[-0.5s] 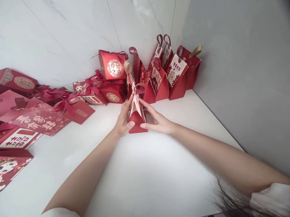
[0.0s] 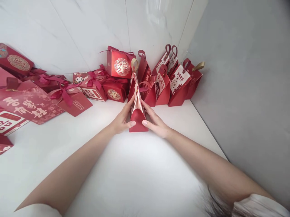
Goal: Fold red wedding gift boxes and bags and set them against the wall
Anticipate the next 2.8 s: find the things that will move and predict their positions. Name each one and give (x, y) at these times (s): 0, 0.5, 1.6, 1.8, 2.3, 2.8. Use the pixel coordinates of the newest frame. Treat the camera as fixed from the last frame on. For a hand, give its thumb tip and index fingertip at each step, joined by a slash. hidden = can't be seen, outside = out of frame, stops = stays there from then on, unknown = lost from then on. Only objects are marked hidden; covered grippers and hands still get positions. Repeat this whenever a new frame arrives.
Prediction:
red and cream gift bag with cartoon couple: (138, 112) (139, 113) (141, 111) (141, 112) (147, 118) (143, 112)
left hand: (135, 126)/(134, 97) (134, 125)/(136, 97) (129, 111)/(130, 105) (132, 114)/(129, 121) (140, 134)/(140, 127) (134, 123)/(129, 128)
right hand: (141, 123)/(140, 100) (143, 122)/(141, 101) (151, 114)/(141, 105) (149, 107)/(141, 108) (151, 104)/(142, 110) (151, 105)/(144, 106)

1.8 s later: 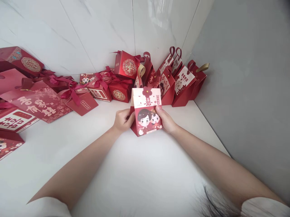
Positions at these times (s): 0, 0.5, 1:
red and cream gift bag with cartoon couple: (146, 112) (152, 117) (148, 112)
left hand: (137, 113)/(134, 120) (145, 133)/(145, 125) (140, 122)/(134, 127)

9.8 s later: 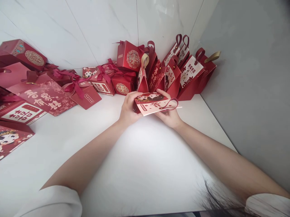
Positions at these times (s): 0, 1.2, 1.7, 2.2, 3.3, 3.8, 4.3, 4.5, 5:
red and cream gift bag with cartoon couple: (155, 103) (154, 98) (155, 100) (154, 101) (157, 104) (157, 107) (158, 106) (153, 99) (152, 97)
left hand: (149, 110)/(142, 95) (149, 110)/(141, 96) (148, 109)/(140, 95) (149, 111)/(138, 90) stops
right hand: (152, 112)/(157, 90) (153, 105)/(156, 96) (153, 105)/(154, 99) (152, 108)/(151, 100) (152, 118)/(148, 107) unknown

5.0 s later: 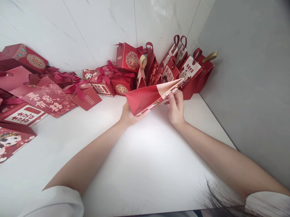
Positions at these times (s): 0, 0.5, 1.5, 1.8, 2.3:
red and cream gift bag with cartoon couple: (151, 98) (155, 99) (156, 98) (156, 98) (147, 92)
left hand: (148, 111)/(141, 99) (149, 112)/(141, 97) (149, 112)/(142, 96) (149, 112)/(141, 96) (139, 107)/(138, 101)
right hand: (170, 94)/(165, 94) (174, 94)/(172, 93) (172, 95)/(171, 98) (171, 96)/(170, 97) (177, 89)/(168, 93)

